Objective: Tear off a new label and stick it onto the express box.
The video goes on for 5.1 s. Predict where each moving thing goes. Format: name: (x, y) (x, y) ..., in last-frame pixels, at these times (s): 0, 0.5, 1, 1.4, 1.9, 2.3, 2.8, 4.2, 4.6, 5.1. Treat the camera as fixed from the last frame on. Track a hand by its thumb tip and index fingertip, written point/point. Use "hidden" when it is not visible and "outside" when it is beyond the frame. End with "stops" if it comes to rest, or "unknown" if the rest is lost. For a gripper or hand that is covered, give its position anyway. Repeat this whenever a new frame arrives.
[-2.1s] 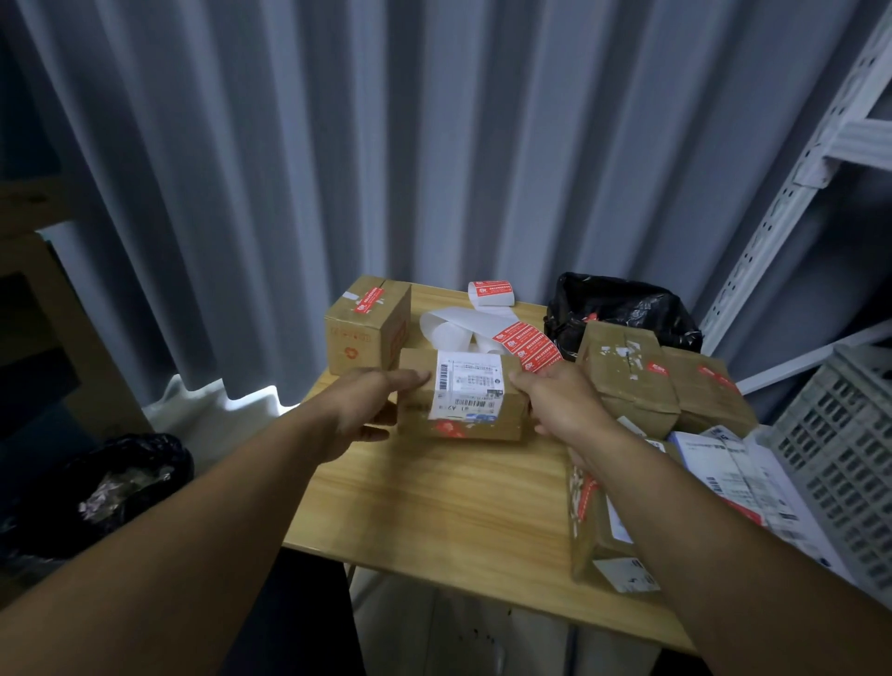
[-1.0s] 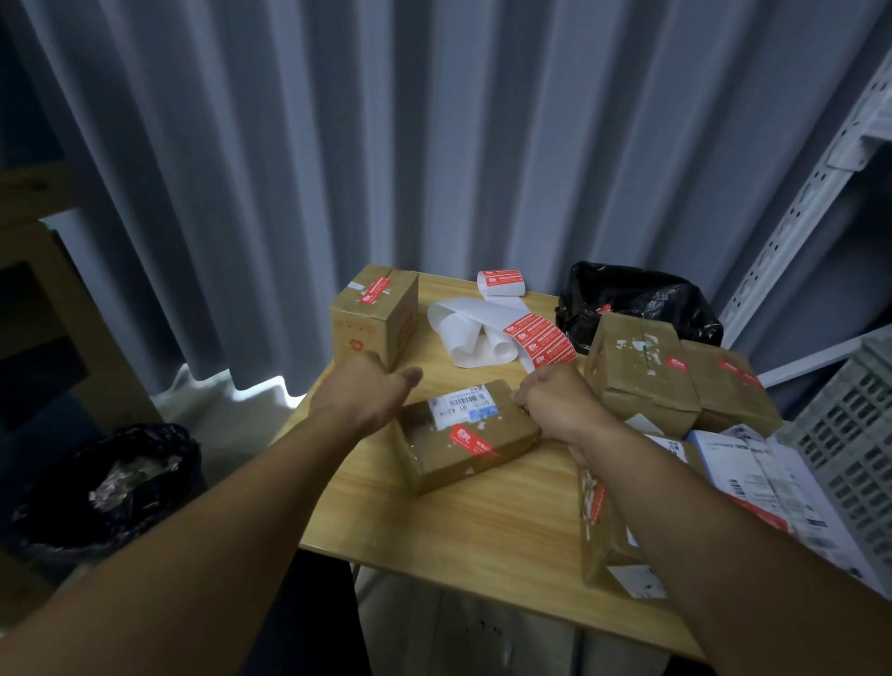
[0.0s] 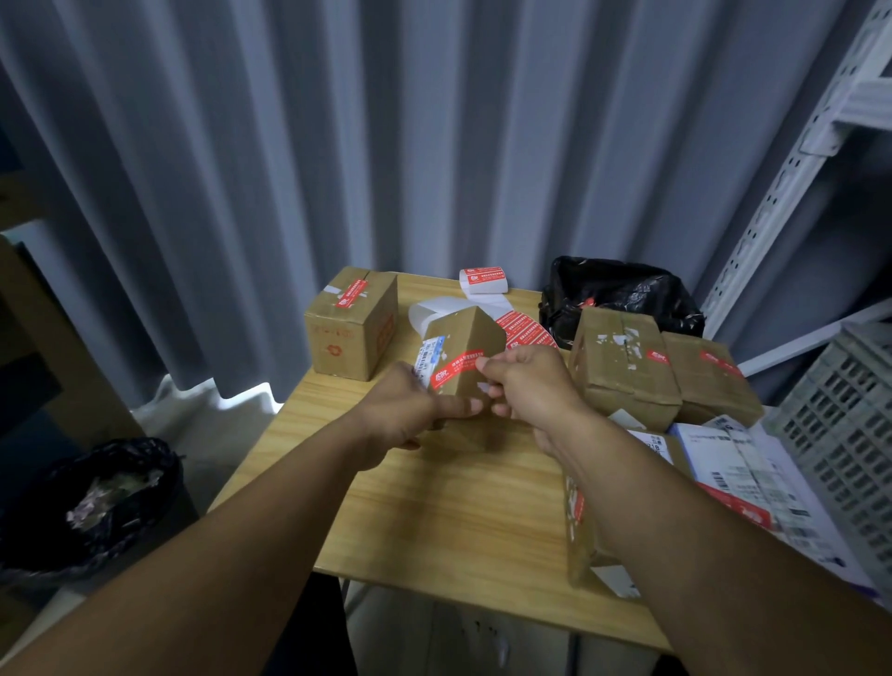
flat brown cardboard box with shipping label: (459, 361) (459, 359) (464, 356) (463, 355) (455, 359) (451, 352) (455, 344) (446, 425) (440, 429) (440, 429)
left hand: (485, 404)/(455, 393) (487, 402)/(458, 393) (489, 406)/(458, 382) (487, 404)/(451, 379) (475, 410)/(442, 383) (476, 403)/(413, 348) (468, 403)/(413, 335) (435, 468)/(416, 372) (464, 378)/(428, 364) (427, 361)/(414, 374)

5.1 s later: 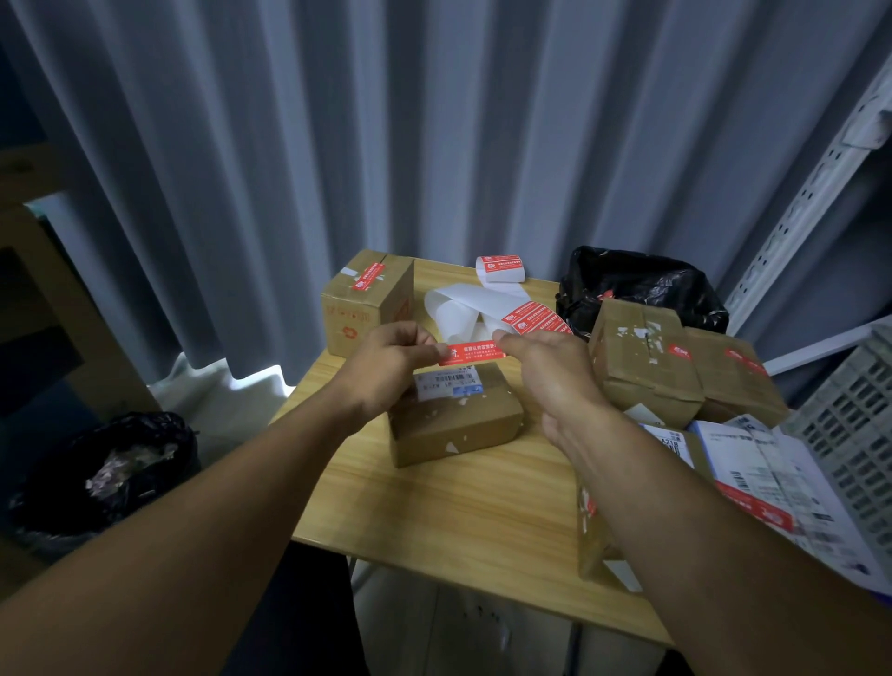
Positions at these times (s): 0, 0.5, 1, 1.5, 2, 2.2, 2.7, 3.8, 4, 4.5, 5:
flat brown cardboard box with shipping label: (456, 415) (456, 415) (456, 415) (451, 419) (449, 418) (449, 418) (449, 418) (444, 418) (444, 418) stops
red label sticker: (471, 353) (449, 380) (447, 382) (446, 390) stops
left hand: (444, 346)/(431, 359) (426, 371)/(419, 384) (418, 375)/(407, 390) (419, 380)/(408, 393) (422, 376)/(405, 397) (423, 377)/(405, 397) (423, 380)/(405, 396) (422, 381)/(406, 398) (415, 382)/(404, 399) (392, 401)/(401, 400) (383, 401)/(396, 389)
right hand: (495, 331)/(498, 343) (466, 362)/(479, 377) (464, 364)/(476, 382) (465, 372)/(475, 389) (464, 376)/(479, 393) (464, 377)/(480, 392) (473, 375)/(503, 370) (429, 380)/(498, 374) (444, 372)/(501, 373) (409, 381)/(503, 371) (421, 381)/(500, 371)

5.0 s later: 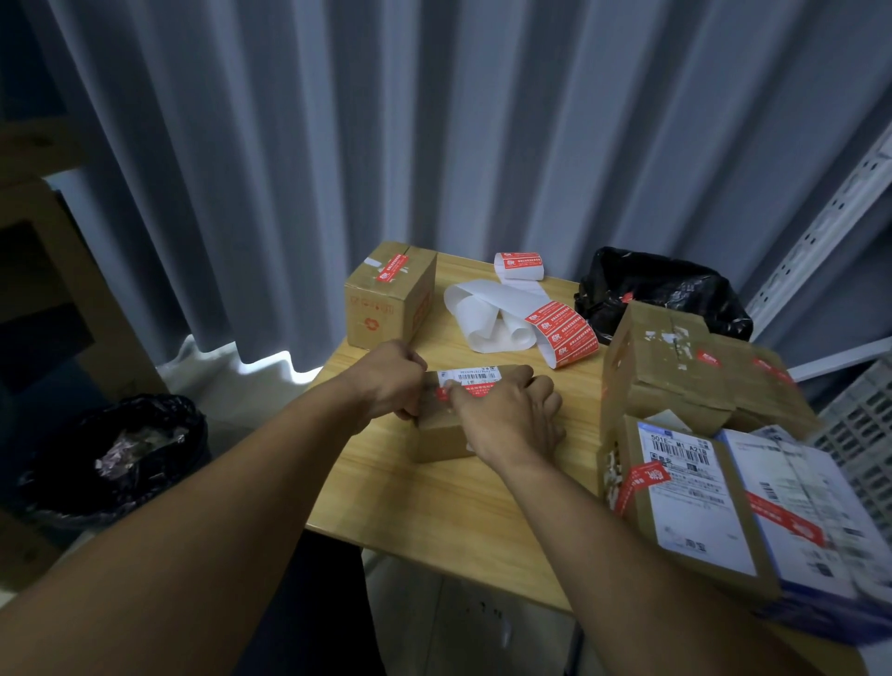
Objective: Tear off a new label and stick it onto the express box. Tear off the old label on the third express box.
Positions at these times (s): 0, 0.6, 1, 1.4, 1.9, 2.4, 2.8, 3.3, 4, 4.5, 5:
flat brown cardboard box with shipping label: (464, 417) (472, 417) (477, 417) (475, 416) (472, 419) (385, 398) (351, 378) (354, 369) (338, 367) stops
red label sticker: (471, 390) (460, 394) (476, 392) (478, 391) (471, 397) (370, 375) (338, 360) (343, 351) stops
brown cardboard box with shipping label and torn label residue: (682, 502) (682, 502) (682, 502) (682, 502) (682, 502) (682, 502) (682, 502) (682, 502) (682, 502) (770, 545) (748, 556)
red label sticker: (638, 478) (638, 478) (638, 478) (638, 478) (638, 478) (638, 478) (638, 478) (638, 478) (638, 478) (676, 488) (657, 486)
left hand: (409, 396)/(424, 384) (423, 392)/(427, 384) (446, 377)/(422, 371) (449, 387)/(425, 371) (431, 449)/(423, 380) (362, 436)/(346, 406) (370, 407)/(328, 390) (378, 398)/(335, 394) (497, 323)/(438, 293) (662, 449)/(606, 435) (624, 452)/(611, 470)
right hand: (447, 376)/(524, 369) (472, 372)/(532, 364) (516, 374)/(525, 376) (509, 379)/(522, 378) (488, 373)/(506, 388) (435, 362)/(442, 362) (405, 368)/(416, 365) (404, 373)/(418, 370) (531, 332)/(537, 335) (647, 379)/(641, 394) (647, 407)/(647, 419)

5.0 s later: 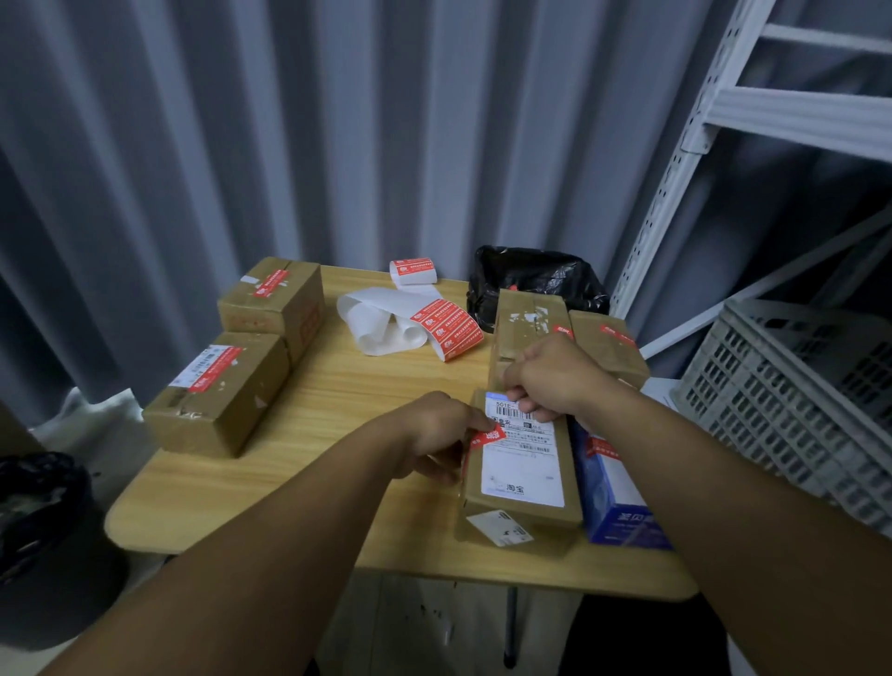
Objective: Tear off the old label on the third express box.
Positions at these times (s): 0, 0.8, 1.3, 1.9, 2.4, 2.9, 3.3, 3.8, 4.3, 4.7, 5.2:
brown cardboard box with shipping label and torn label residue: (520, 471) (393, 442) (373, 422) (348, 370) (332, 369) (341, 367) (346, 373) (347, 372) (356, 376) stops
red label sticker: (485, 438) (391, 396) (406, 393) (375, 376) (375, 377) (388, 366) (387, 371) (376, 378) (369, 392) (369, 400) (368, 403)
left hand: (489, 421)/(484, 441) (372, 384)/(391, 368) (375, 384)/(380, 372) (372, 344)/(388, 352) (377, 325)/(352, 321) (388, 308)/(345, 313) (405, 309)/(357, 313) (381, 300)/(384, 328) (361, 316)/(376, 323) (352, 331)/(370, 330) (374, 328)/(365, 334)
right hand: (506, 378)/(509, 389) (419, 364)/(436, 388) (432, 377)/(421, 380) (407, 368)/(412, 346) (398, 373)/(403, 346) (411, 382)/(414, 366) (403, 384)/(418, 375) (400, 375)/(403, 359) (388, 392)/(396, 364) (388, 389)/(393, 376) (386, 387)/(389, 382)

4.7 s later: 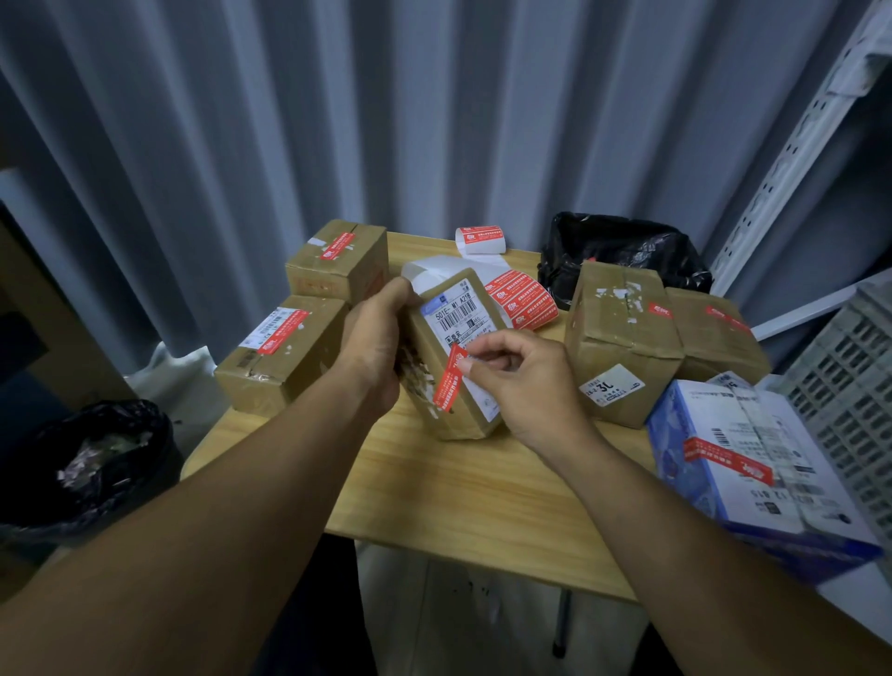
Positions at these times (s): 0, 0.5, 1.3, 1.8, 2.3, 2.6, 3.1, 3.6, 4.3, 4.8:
brown cardboard box with shipping label and torn label residue: (453, 355) (454, 357) (458, 356) (461, 355) (459, 356) (459, 358) (454, 354) (443, 353) (438, 353) (434, 358)
red label sticker: (452, 378) (450, 381) (456, 380) (467, 375) (466, 376) (464, 375) (463, 354) (468, 348) (467, 350) (461, 354)
left hand: (424, 298)/(442, 299) (448, 296)/(435, 303) (457, 303)/(424, 303) (467, 298)/(426, 294) (455, 308)/(436, 303) (450, 306)/(439, 306) (458, 296)/(432, 301) (484, 280)/(414, 274) (479, 278)/(412, 283) (487, 282)/(421, 289)
right hand: (459, 364)/(467, 351) (457, 363)/(461, 357) (470, 353)/(474, 361) (487, 348)/(485, 328) (487, 345)/(482, 329) (471, 344)/(477, 334) (482, 324)/(479, 333) (494, 315)/(492, 324) (484, 310)/(490, 325) (475, 327)/(483, 338)

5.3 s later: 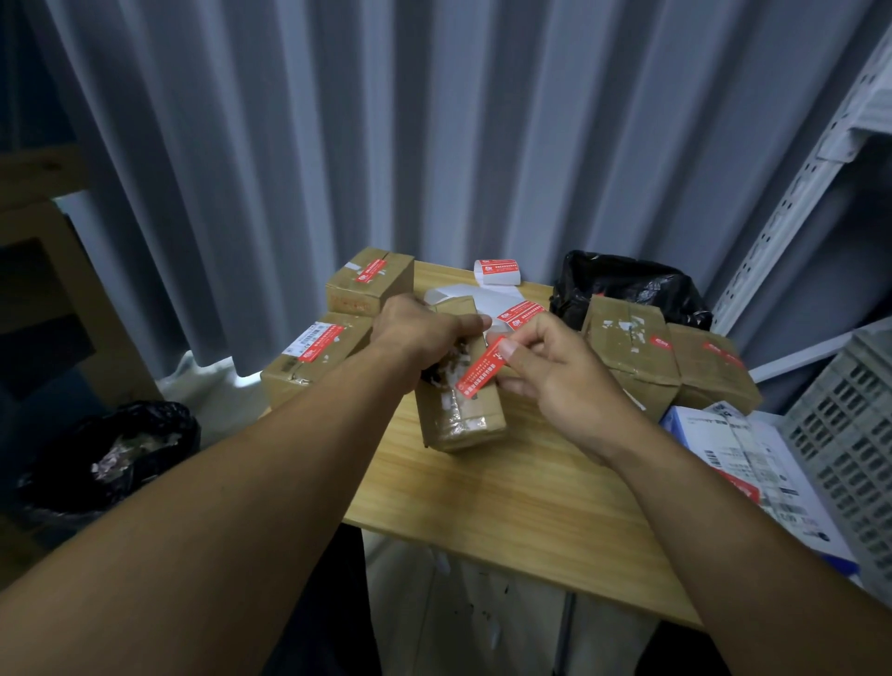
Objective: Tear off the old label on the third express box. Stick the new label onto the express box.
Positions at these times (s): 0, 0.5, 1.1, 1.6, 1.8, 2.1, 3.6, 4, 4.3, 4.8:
brown cardboard box with shipping label and torn label residue: (459, 375) (456, 374) (466, 415) (476, 421) (476, 421) (476, 421) (482, 419) stops
red label sticker: (482, 367) (487, 362) (522, 355) (546, 324) (539, 321) (536, 316) (500, 352) (494, 360) (494, 369) (488, 376)
left hand: (494, 315)/(445, 317) (490, 316)/(448, 320) (517, 364)/(488, 336) (495, 347)/(505, 323) (506, 313)/(491, 321) (512, 329)/(497, 336) (480, 346)/(471, 348) (458, 355)/(456, 357) (465, 366)/(452, 366) (461, 369)/(445, 375)
right hand: (497, 343)/(497, 349) (504, 336)/(511, 343) (547, 320)/(541, 326) (569, 320)/(569, 313) (561, 317)/(563, 309) (555, 315)/(557, 305) (530, 352)/(539, 375) (524, 349)/(532, 371) (520, 351)/(533, 382) (513, 359)/(528, 388)

